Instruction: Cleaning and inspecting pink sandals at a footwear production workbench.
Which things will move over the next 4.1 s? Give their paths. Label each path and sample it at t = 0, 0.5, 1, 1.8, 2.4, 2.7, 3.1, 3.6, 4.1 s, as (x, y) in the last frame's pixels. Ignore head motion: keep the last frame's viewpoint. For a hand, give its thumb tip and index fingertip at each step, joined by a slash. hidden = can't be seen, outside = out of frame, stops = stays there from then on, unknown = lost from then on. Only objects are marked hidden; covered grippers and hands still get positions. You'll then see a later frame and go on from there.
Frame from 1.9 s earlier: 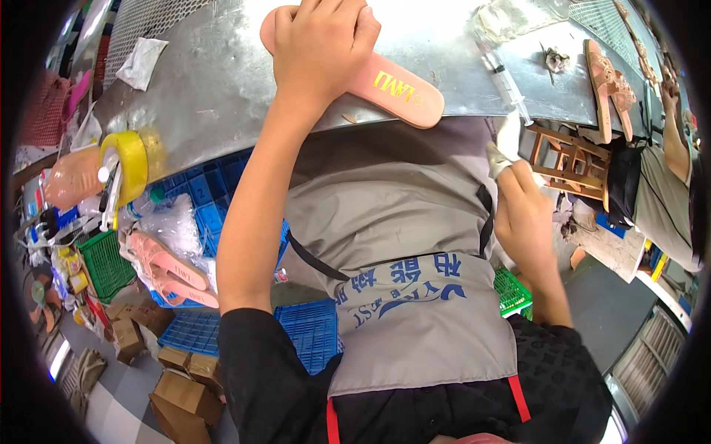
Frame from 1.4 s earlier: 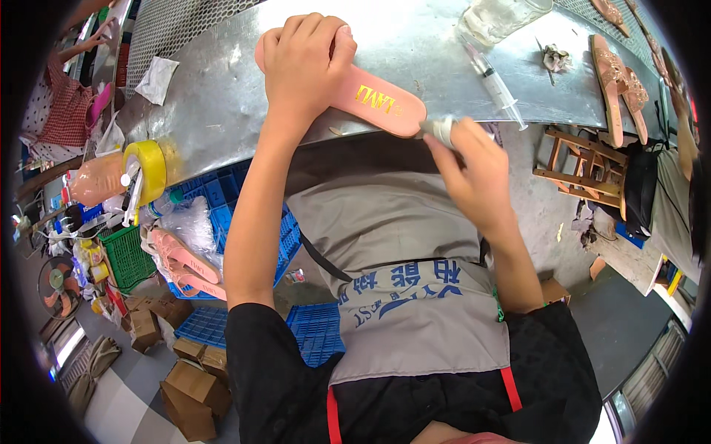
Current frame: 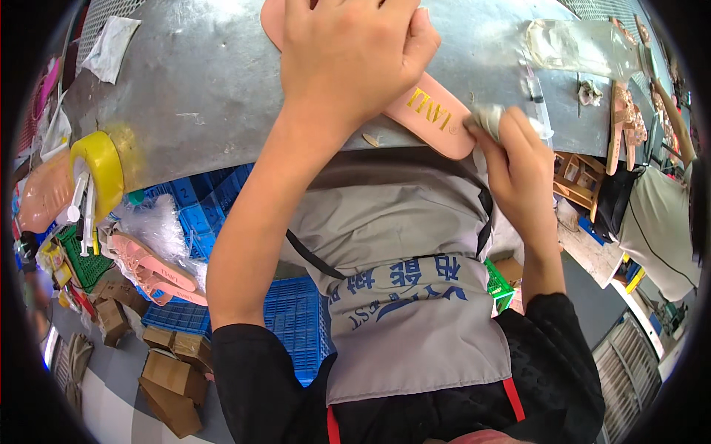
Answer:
pink sandal with gold lettering: (383, 87) (389, 81) (385, 79) (361, 82) (365, 84) (366, 78) (352, 66) (345, 69) (348, 72)
stained white cloth: (489, 121) (490, 113) (493, 125) (469, 119) (485, 121) (507, 172) (398, 135) (473, 161) (471, 148)
left hand: (424, 11)/(409, 15) (421, 20)/(405, 23) (423, 16)/(408, 20) (413, 13)/(398, 14) (417, 12)/(402, 11) (413, 12)/(400, 14) (401, 10)/(392, 10) stops
right hand: (479, 140)/(479, 132) (483, 133)/(481, 127) (481, 139)/(484, 130) (484, 164)/(461, 116) (490, 156)/(469, 119) (499, 216)/(483, 194) (411, 175)/(403, 156) (465, 195)/(461, 173) (476, 179)/(465, 139)

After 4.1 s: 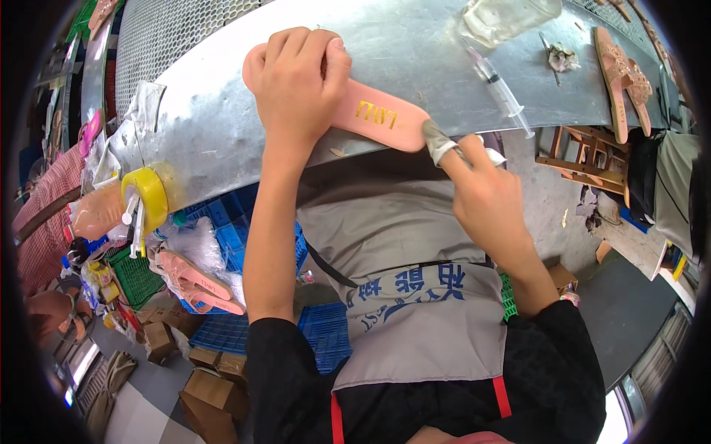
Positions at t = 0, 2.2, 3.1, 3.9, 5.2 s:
pink sandal with gold lettering: (342, 103) (345, 96) outside stops
stained white cloth: (443, 145) (487, 202) (435, 145) (428, 162) (428, 165)
pink sandal with gold lettering: (198, 276) (198, 276) (198, 276) (179, 292) (317, 89)
pink sandal with gold lettering: (204, 296) (204, 296) (204, 296) (186, 318) (185, 129)
left hand: (336, 46)/(334, 47) (347, 44)/(338, 41) (277, 246)/(268, 249) (189, 299)/(182, 301) (215, 126)/(198, 100)
right hand: (459, 176)/(432, 139) (487, 234)/(476, 218) (432, 152)/(423, 153) (424, 163)/(425, 174) (425, 160)/(419, 167)

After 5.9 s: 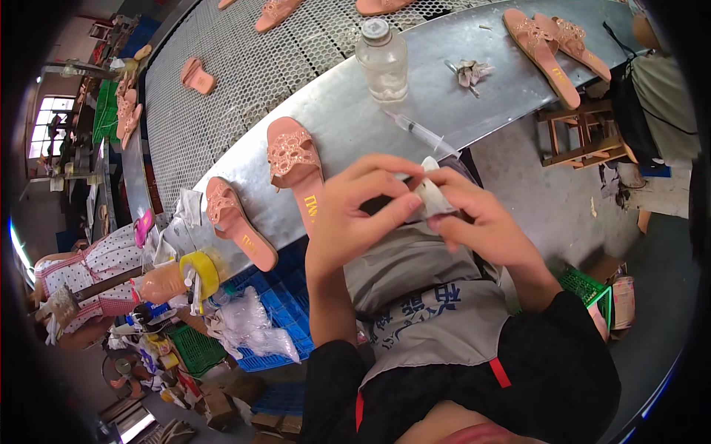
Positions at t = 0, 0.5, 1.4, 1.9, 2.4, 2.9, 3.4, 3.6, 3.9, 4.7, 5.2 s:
stained white cloth: (430, 194) (402, 211) (386, 218) (413, 237) (409, 249) (428, 238) (432, 238) (452, 247) (456, 230) (494, 192) (518, 193)
clear plastic bottle: (383, 62) (383, 62) (383, 62) (383, 62) (383, 62) (383, 62) (383, 62) (383, 62) (383, 62) (382, 72) (472, 220)
left hand: (415, 205)/(414, 195) (369, 187)/(365, 176) (326, 203)/(335, 202) (417, 237)/(420, 209) (396, 235)/(390, 206) (393, 211)/(372, 190) (395, 210)/(384, 193) (423, 218)/(416, 202) (448, 238)/(448, 229) (414, 81)/(369, 61) (478, 262)/(463, 189)
right hand: (434, 228)/(413, 212) (424, 205)/(409, 206) (425, 216)/(418, 221) (437, 263)/(426, 241) (448, 261)/(434, 248) (436, 223)/(414, 216) (449, 247)/(450, 243) (456, 236)/(452, 236) (457, 231)/(454, 222) (492, 190)/(495, 185) (521, 192)/(507, 190)

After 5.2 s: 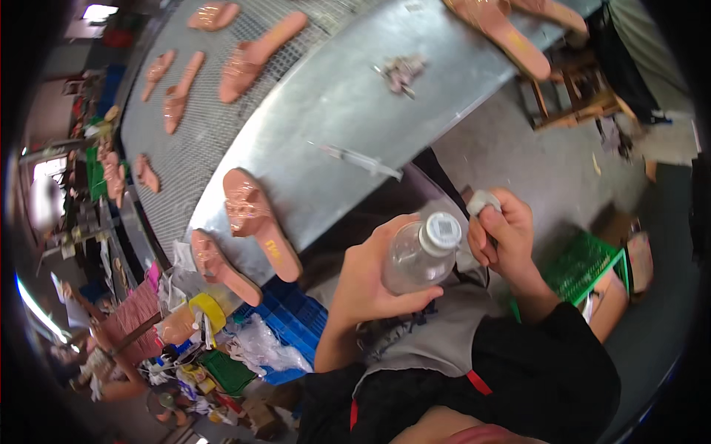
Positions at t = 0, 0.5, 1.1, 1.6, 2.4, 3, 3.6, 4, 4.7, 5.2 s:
stained white cloth: (481, 206) (486, 216) (523, 192) (528, 189) (534, 185) (339, 247) (340, 243) (379, 222) (394, 201) (306, 167)
pink sandal with gold lettering: (260, 224) (260, 224) (260, 224) (260, 224) (260, 224) (272, 228) (275, 230) (251, 268) (229, 274) (254, 343)
clear plastic bottle: (420, 254) (452, 251) (491, 229) (491, 177) (318, 103) stops
left hand: (436, 292)/(412, 216) (465, 274)/(440, 237) (508, 236)/(474, 219) (497, 218)/(451, 143) (357, 220)/(306, 197) (326, 252)/(283, 255) (325, 249)/(285, 253) (300, 278)/(257, 283) (270, 285)/(221, 293) (209, 361)/(188, 332)
right hand: (484, 205)/(467, 203) (486, 215)/(468, 206) (522, 194)/(511, 183) (542, 174)/(532, 165) (530, 183)/(526, 178) (348, 263)/(323, 268) (351, 265)/(323, 270) (374, 248)/(349, 249) (387, 225)/(369, 222) (296, 209)/(284, 180)

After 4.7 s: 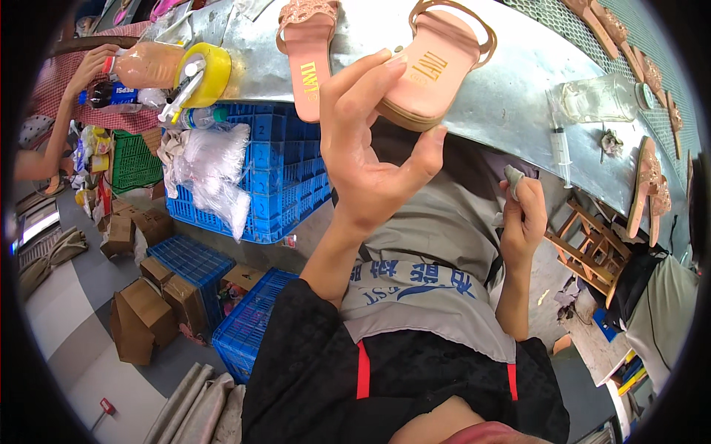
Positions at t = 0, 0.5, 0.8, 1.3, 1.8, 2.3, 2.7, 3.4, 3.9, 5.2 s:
stained white cloth: (514, 180) (527, 93) (510, 109) stops
pink sandal with gold lettering: (437, 61) (329, 169) (444, 222) (458, 223) (459, 211) (460, 206) (452, 192) (456, 223) (431, 217) (383, 209)
left hand: (438, 126)/(397, 59) (191, 130)/(232, 43) (417, 130)/(456, 140) (466, 166)/(478, 169) (473, 165)/(483, 168) (477, 165)/(490, 174) (478, 165)/(492, 184) (478, 175)/(501, 161) (427, 128)/(450, 138) (332, 146)/(352, 148)
right hand: (509, 192)/(507, 177) (512, 107)/(530, 84) (478, 192)/(487, 167) (489, 172)/(468, 163) (498, 176)/(473, 164) (497, 179)/(477, 164) (494, 183)/(475, 177) (494, 193)/(479, 163) (501, 235)/(437, 207) (420, 281)/(415, 202)

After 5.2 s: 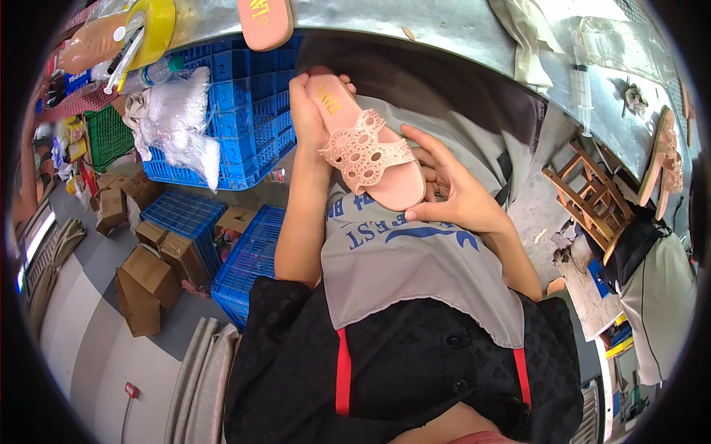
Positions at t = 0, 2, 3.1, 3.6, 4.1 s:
stained white cloth: (527, 36) (527, 36) (498, 8) (510, 135) (477, 130)
pink sandal with gold lettering: (362, 142) (336, 137) hidden hidden hidden
left hand: (304, 73)/(328, 74) (219, 87)/(260, 78) (433, 20)/(445, 24) (502, 82)/(509, 77) (484, 58)/(490, 43)
right hand: (408, 225)/(402, 132) (399, 200)/(383, 168) outside (566, 118)/(549, 111) (513, 133)/(501, 122)

